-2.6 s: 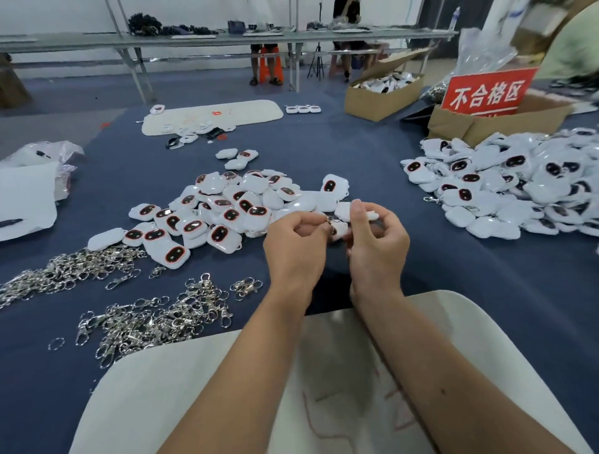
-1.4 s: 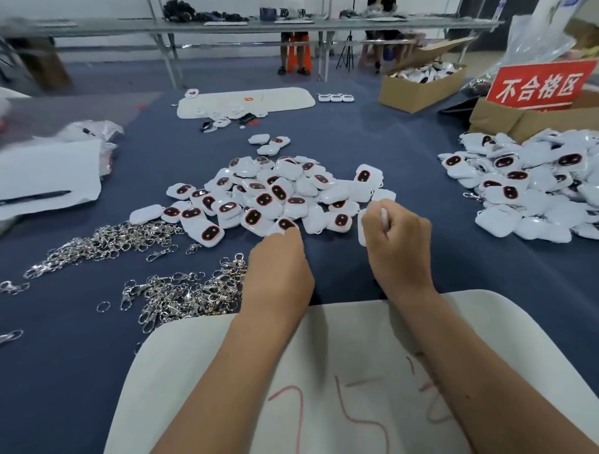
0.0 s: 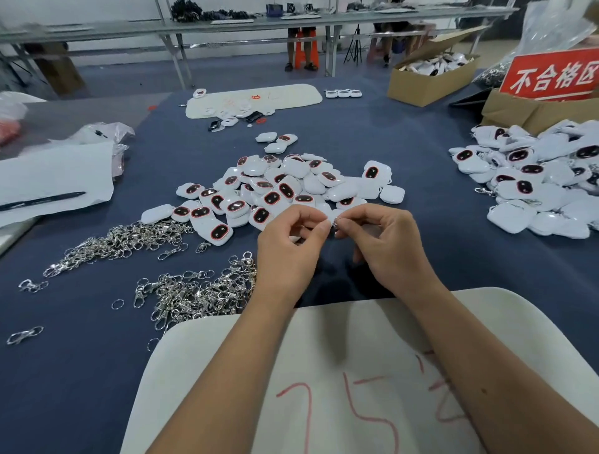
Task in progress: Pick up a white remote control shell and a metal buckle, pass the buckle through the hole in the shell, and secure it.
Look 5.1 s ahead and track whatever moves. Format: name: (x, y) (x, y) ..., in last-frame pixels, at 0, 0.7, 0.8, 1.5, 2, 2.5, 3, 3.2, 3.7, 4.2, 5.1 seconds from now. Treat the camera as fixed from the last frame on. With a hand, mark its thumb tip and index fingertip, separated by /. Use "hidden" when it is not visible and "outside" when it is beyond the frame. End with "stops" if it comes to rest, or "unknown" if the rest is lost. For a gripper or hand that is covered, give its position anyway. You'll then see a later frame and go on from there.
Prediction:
white remote control shell: (369, 232) (361, 237) (362, 237) (365, 246) (365, 237) (363, 242) (363, 229) (366, 214) (365, 231) (369, 216) (362, 213)
metal buckle with ring: (334, 227) (324, 229) (325, 229) (339, 235) (330, 235) (336, 227) (334, 231) (322, 242) (336, 233) (338, 237) (341, 243)
left hand: (325, 225)/(325, 224) (315, 227)/(321, 229) (317, 225)/(322, 229) (330, 228)/(336, 227) (318, 226)/(326, 230) (326, 214)/(335, 220) (324, 223)/(328, 228) (333, 237)/(338, 237) (329, 229)/(332, 232) (328, 232)/(333, 237) (325, 236)/(335, 243)
right hand: (342, 222)/(341, 227) (329, 233)/(327, 229) (330, 231)/(328, 229) (343, 220)/(339, 225) (336, 226)/(333, 231) (341, 216)/(337, 223) (357, 222)/(347, 204) (359, 213)/(365, 192) (339, 228)/(333, 228) (367, 216)/(355, 194) (349, 213)/(361, 204)

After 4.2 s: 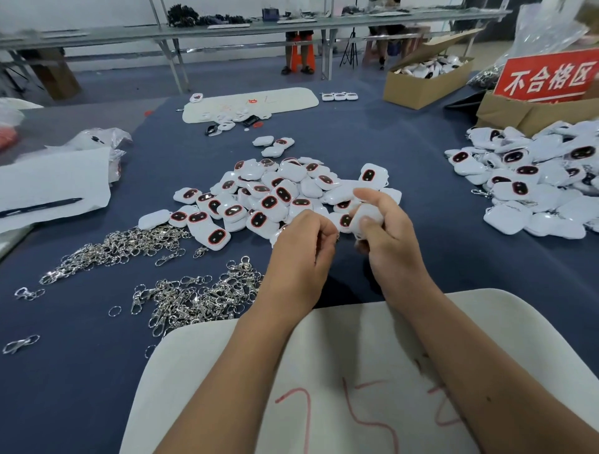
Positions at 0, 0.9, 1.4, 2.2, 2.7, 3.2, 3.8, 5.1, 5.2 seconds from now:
white remote control shell: (366, 219) (359, 217) (359, 218) (348, 224) (357, 220) (355, 223) (354, 246) stops
metal buckle with ring: (335, 240) (338, 247) (338, 245) (331, 249) hidden hidden (329, 230) stops
left hand: (325, 236)/(331, 241) (323, 239)/(332, 247) (319, 242)/(329, 247) (317, 244)/(326, 249) (328, 236)/(333, 234) (327, 237)/(328, 245) (326, 229)/(323, 231) (317, 223)/(327, 228) (314, 223)/(325, 228)
right hand: (364, 219)/(352, 197) (346, 217)/(358, 207) (345, 217)/(357, 209) (336, 223)/(356, 216) (348, 212)/(366, 213) (340, 218)/(367, 213) (331, 227)/(327, 226) (341, 220)/(337, 226) (337, 222)/(333, 227)

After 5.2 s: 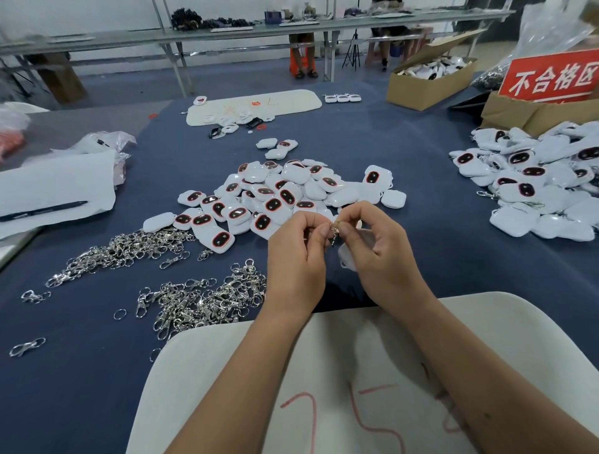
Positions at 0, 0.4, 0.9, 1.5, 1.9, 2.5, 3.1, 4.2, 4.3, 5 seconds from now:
white remote control shell: (356, 249) (361, 223) (357, 226) (358, 229) (362, 229) (363, 229) (355, 223) (354, 221) stops
metal buckle with ring: (334, 234) (338, 252) (337, 254) (338, 255) (339, 257) (341, 251) (335, 248) (332, 228) stops
left hand: (319, 226)/(329, 230) (323, 241)/(331, 249) (319, 247)/(328, 253) (324, 248)/(331, 240) (330, 242)/(335, 248) (337, 244)/(342, 239) (327, 241)/(332, 242) (328, 233)/(327, 230) (327, 235)/(326, 233) (334, 235)/(327, 228)
right hand: (342, 225)/(338, 230) (352, 218)/(355, 207) (352, 221)/(347, 210) (352, 225)/(350, 217) (354, 224)/(352, 217) (359, 224)/(357, 217) (345, 219)/(349, 214) (355, 215)/(348, 211) stops

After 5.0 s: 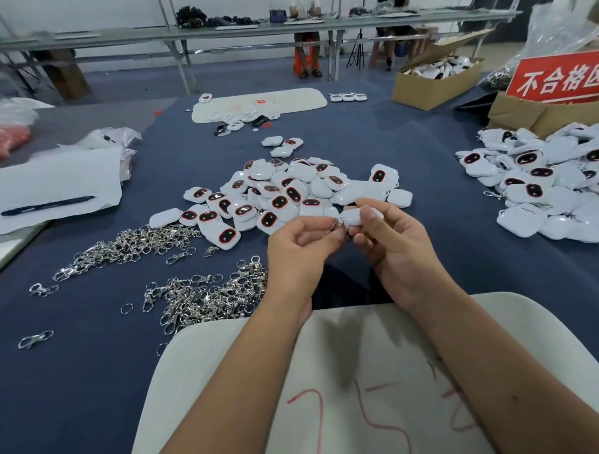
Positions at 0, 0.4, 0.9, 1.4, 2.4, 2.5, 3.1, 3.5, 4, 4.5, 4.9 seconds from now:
white remote control shell: (359, 216) (358, 220) (355, 221) (356, 222) (449, 198) (500, 190) hidden hidden hidden hidden hidden
metal buckle with ring: (336, 226) (336, 225) (323, 235) (322, 234) (421, 210) hidden hidden hidden hidden hidden hidden
white remote control shell: (300, 235) (300, 235) (300, 235) (300, 235) (300, 235) (300, 235) (300, 235) (298, 236) (349, 241) (361, 236) (367, 238)
metal buckle with ring: hidden hidden hidden hidden (319, 278) (319, 278) (319, 278) (319, 278) (319, 278) (331, 254) (341, 234)
left hand: (341, 232)/(333, 226) (335, 231)/(330, 228) (327, 236)/(331, 233) (327, 237)/(334, 237) (412, 224)/(414, 208) (437, 218)/(441, 198) (329, 227)/(333, 225) (291, 238)/(286, 225) (312, 247)/(321, 248) (327, 256)/(330, 258) (332, 221)/(322, 224)
right hand: (365, 211)/(356, 205) (361, 215)/(354, 208) (350, 218)/(352, 210) (353, 219)/(353, 209) (448, 190)/(467, 186) (475, 188)/(527, 175) (342, 248)/(330, 228) (309, 279)/(309, 260) (340, 248)/(336, 227) (338, 236)/(336, 236) (333, 246)/(335, 240)

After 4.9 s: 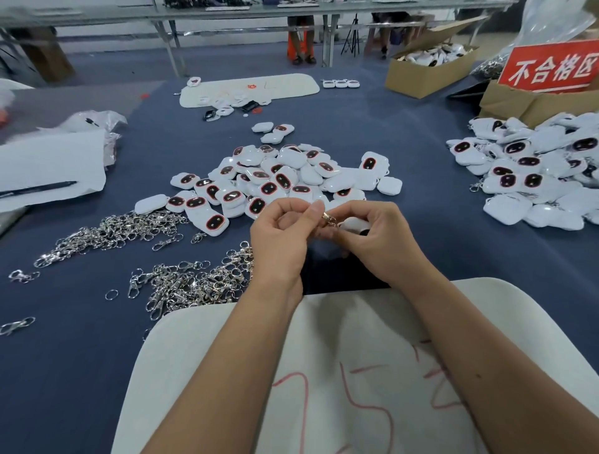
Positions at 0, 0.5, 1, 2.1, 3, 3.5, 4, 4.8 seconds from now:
white remote control shell: (355, 225) (360, 219) (362, 218) (365, 213) (360, 212) (359, 213) (360, 212) (357, 222)
left hand: (321, 207)/(311, 210) (312, 211)/(302, 212) (323, 218)/(310, 214) (326, 214)/(330, 218) (325, 221)/(330, 229) (324, 218)/(330, 226) (323, 219)/(330, 224) (319, 214)/(327, 218)
right hand: (321, 233)/(323, 226) (328, 225)/(331, 218) (329, 224)/(336, 219) (337, 214)/(333, 218) (338, 216)/(334, 223) (339, 217)/(336, 223) (340, 215)/(336, 221) (332, 224)/(326, 228)

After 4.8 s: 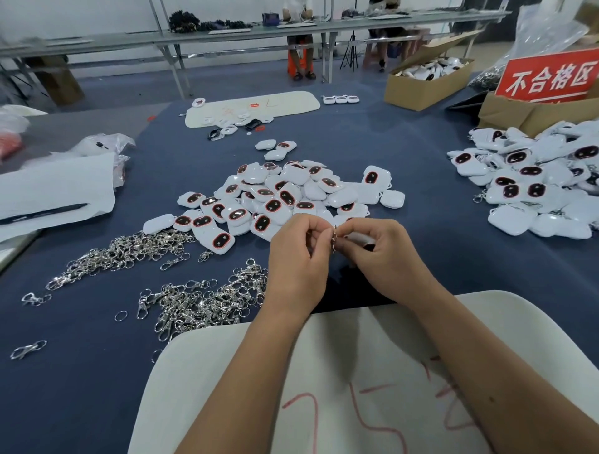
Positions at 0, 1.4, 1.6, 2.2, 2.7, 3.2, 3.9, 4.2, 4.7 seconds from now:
white remote control shell: (361, 241) (371, 233) (374, 231) (366, 238) (368, 230) (371, 233) stops
metal buckle with ring: (334, 240) (338, 235) (342, 243) (335, 246) (334, 246) (348, 258) (349, 261) (352, 261) (354, 254)
left hand: (324, 231)/(331, 234) (326, 227)/(332, 235) (330, 230)/(336, 236) (322, 238)/(328, 245) (318, 239)/(325, 245) (334, 248)/(343, 252) (332, 250)/(344, 254) (336, 245)/(342, 249) (337, 248)/(348, 241)
right hand: (336, 239)/(331, 244) (340, 231)/(337, 241) (344, 229)/(343, 238) (340, 235)/(340, 239) (353, 231)/(338, 218) (358, 219)/(353, 230) (357, 225)/(355, 238) (359, 224)/(356, 237) (362, 225)/(358, 234)

